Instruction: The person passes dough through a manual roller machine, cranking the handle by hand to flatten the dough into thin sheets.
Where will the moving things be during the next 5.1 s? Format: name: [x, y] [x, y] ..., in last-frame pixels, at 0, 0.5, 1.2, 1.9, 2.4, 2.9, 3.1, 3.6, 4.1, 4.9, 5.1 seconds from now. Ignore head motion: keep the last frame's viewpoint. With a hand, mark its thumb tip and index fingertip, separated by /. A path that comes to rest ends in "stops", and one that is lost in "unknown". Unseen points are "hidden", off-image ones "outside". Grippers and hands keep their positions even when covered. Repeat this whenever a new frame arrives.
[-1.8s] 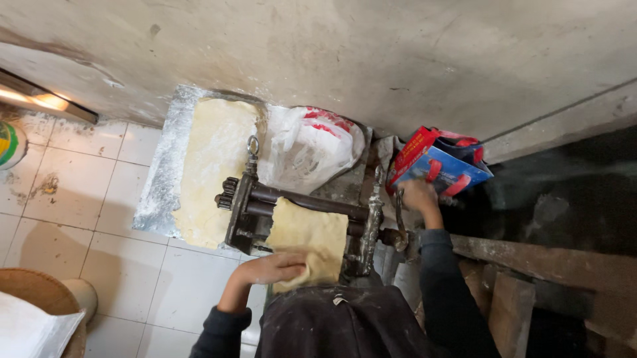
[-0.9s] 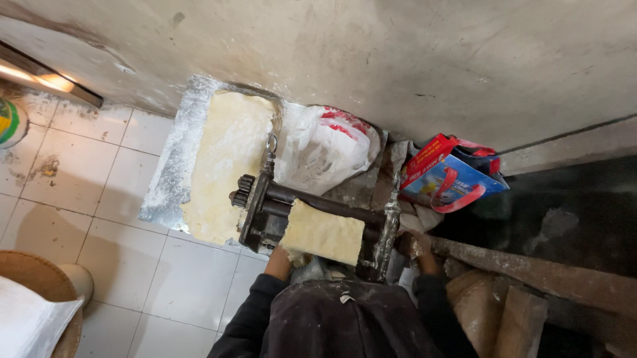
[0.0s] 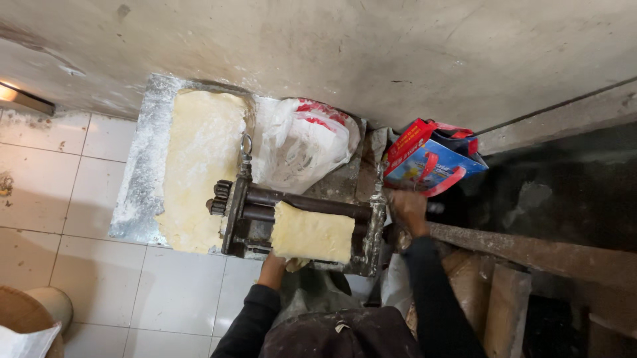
metal crank handle: [410, 205] [464, 275] [420, 294] [405, 221] [472, 224] [407, 267] [454, 284] [406, 229] [398, 281] hidden hidden
wide pale yellow dough sheet: [313, 236] [308, 237] [310, 229] [303, 231] [302, 234] [305, 236] [307, 235] [304, 243] [301, 251] outside outside
left hand: [291, 251]/[293, 242] [284, 243]/[295, 238] [279, 251]/[293, 247] [274, 260]/[287, 255] [273, 262]/[284, 254] [277, 261]/[289, 254] [278, 260]/[289, 253] [279, 264]/[288, 256] [288, 254]/[289, 257] [105, 281]/[123, 264] [101, 189]/[124, 187]
right hand: [394, 196]/[395, 198] [428, 254]/[439, 261] [398, 290]/[407, 287] [385, 208]/[388, 206] [449, 202]/[453, 212] [388, 261]/[400, 259] [421, 264]/[432, 271] [382, 223]/[388, 223] [373, 287]/[385, 279] [185, 303]/[182, 282] [173, 195]/[164, 193]

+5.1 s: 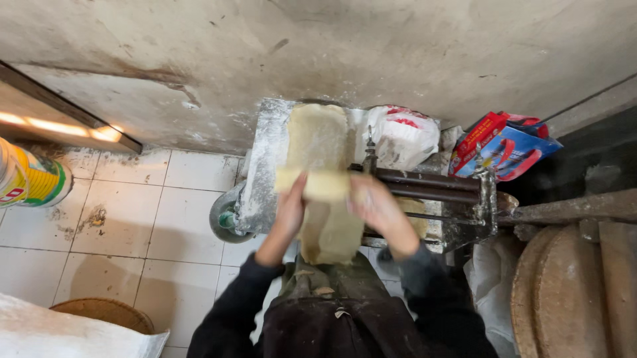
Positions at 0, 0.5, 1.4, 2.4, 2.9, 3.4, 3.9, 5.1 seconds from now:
wide pale yellow dough sheet: [326, 209] [325, 174] stops
left hand: [304, 177]/[313, 178] [311, 191]/[307, 172] [301, 120]/[294, 119] [245, 194]/[246, 196] [230, 211]/[233, 210] [228, 208]/[232, 206] [241, 207]/[244, 206] [371, 248]/[375, 244]
right hand: [358, 181]/[350, 180] [383, 107]/[378, 107] [387, 137]/[387, 135] [321, 122]/[337, 111] [296, 134]/[307, 122] [302, 127]/[311, 117] [297, 224]/[307, 210] [416, 208]/[420, 202]

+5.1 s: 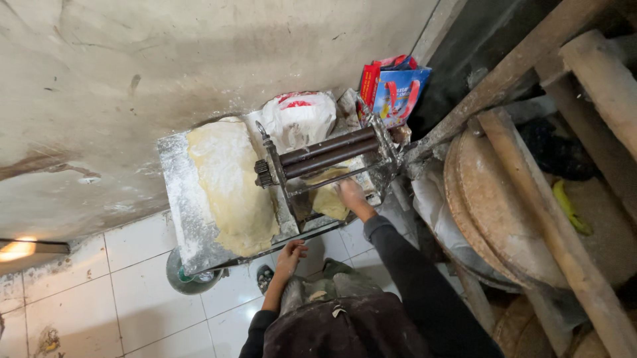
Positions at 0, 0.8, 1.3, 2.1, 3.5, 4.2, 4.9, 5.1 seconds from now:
metal crank handle: [400, 164] [400, 164] [458, 153] [539, 89] [472, 160] [468, 86] [504, 87] [454, 133]
narrow pale yellow dough sheet: [331, 197] [399, 198] [465, 83] [522, 38] [430, 127] [405, 144] [404, 153] [400, 156]
left hand: [301, 245]/[305, 240] [362, 214]/[362, 204] [397, 123]/[403, 115] [424, 124]/[426, 110] [406, 178]/[400, 170] [393, 183]/[390, 181] [374, 187]/[388, 181] [374, 194]/[389, 188]
right hand: [332, 190]/[335, 183] [398, 188]/[393, 182] [450, 155]/[447, 147] [517, 73]/[519, 85] [453, 164]/[464, 162] [454, 89]/[456, 93] [481, 90]/[482, 96] [446, 131]/[448, 133]

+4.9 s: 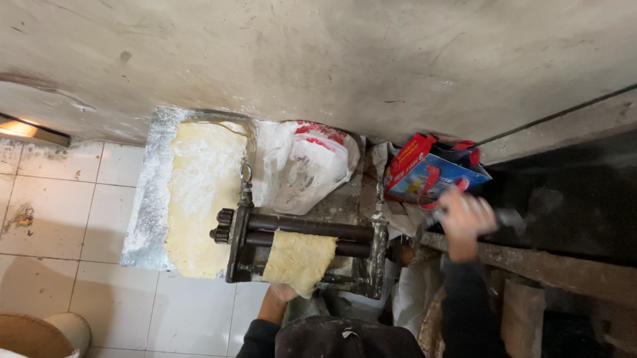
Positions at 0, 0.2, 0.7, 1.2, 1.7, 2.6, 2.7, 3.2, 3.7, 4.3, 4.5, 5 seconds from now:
metal crank handle: [468, 214] [408, 225] [479, 236] [412, 283] [436, 183] [449, 175] [425, 189] [473, 277] [411, 212] [400, 228] stops
narrow pale yellow dough sheet: [299, 262] [299, 258] [300, 250] [299, 249] [302, 266] [303, 271] [302, 267] [303, 265] [298, 260] [289, 264] [291, 262] [286, 258]
left hand: [291, 253]/[309, 253] [292, 259]/[310, 258] [292, 234]/[308, 228] [287, 249]/[303, 239] [277, 272]/[296, 259] [271, 280]/[295, 264] [270, 280]/[293, 264] [264, 283]/[290, 270] [259, 291]/[280, 278] [270, 284]/[277, 279] [266, 284]/[273, 283] [264, 282]/[265, 272]
right hand: [441, 205]/[441, 212] [400, 220]/[402, 222] [456, 213]/[457, 215] [393, 281]/[408, 283] [422, 183]/[422, 185] [434, 174]/[436, 177] [416, 187]/[416, 187] [452, 269]/[456, 270] [398, 208]/[401, 199] [293, 212]/[295, 205] [298, 201]/[298, 198] [294, 213]/[294, 199]

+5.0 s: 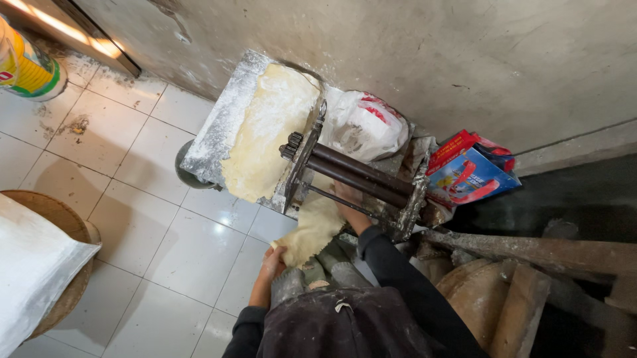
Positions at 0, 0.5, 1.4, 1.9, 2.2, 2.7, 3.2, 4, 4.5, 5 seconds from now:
metal crank handle: [418, 237] [418, 237] [418, 237] [418, 237] [418, 237] [418, 237] [435, 262] [497, 241] [437, 225] [424, 274]
narrow pale yellow dough sheet: [313, 229] [313, 229] [310, 231] [309, 266] [330, 234] [366, 201] [381, 168] [346, 237] [337, 231] [342, 223]
left hand: [287, 244]/[289, 236] [292, 243]/[300, 242] [291, 237]/[295, 237] [331, 258]/[335, 248] [299, 199]/[318, 193] [349, 181]/[367, 182] [379, 140]/[396, 151] [338, 256]/[352, 247] [307, 223]/[313, 216] [332, 242]/[336, 236]
right hand: [332, 190]/[336, 179] [332, 177]/[335, 179] [296, 267]/[293, 261] [321, 253]/[311, 249] [372, 249]/[360, 227] [418, 240]/[417, 224] [422, 256]/[434, 253] [489, 215]/[486, 222] [429, 222]/[426, 221] [411, 259]/[424, 265]

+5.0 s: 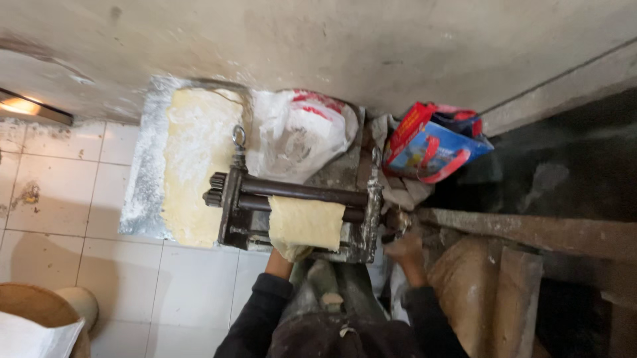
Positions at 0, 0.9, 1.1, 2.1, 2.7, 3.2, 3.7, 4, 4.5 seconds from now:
metal crank handle: [403, 245] [406, 282] [460, 279] [456, 174] [424, 282] [424, 167] [464, 271] [443, 159] [389, 260]
narrow pale yellow dough sheet: [306, 226] [302, 229] [301, 234] [302, 238] [304, 237] [300, 243] [294, 247] [291, 253] [265, 248]
left hand: [301, 248]/[303, 240] [290, 236]/[304, 228] [284, 234]/[301, 222] [285, 270]/[295, 259] [286, 276]/[304, 269] [281, 283]/[289, 277] [273, 280]/[283, 270] [262, 280]/[268, 272] [246, 281]/[250, 264]
right hand: [384, 240]/[398, 242] [384, 272]/[398, 276] [415, 271]/[434, 256] [432, 167]/[431, 167] [398, 272]/[410, 280] [408, 164]/[411, 161] [431, 264]/[437, 261] [421, 158]/[423, 157] [376, 243]/[377, 237]

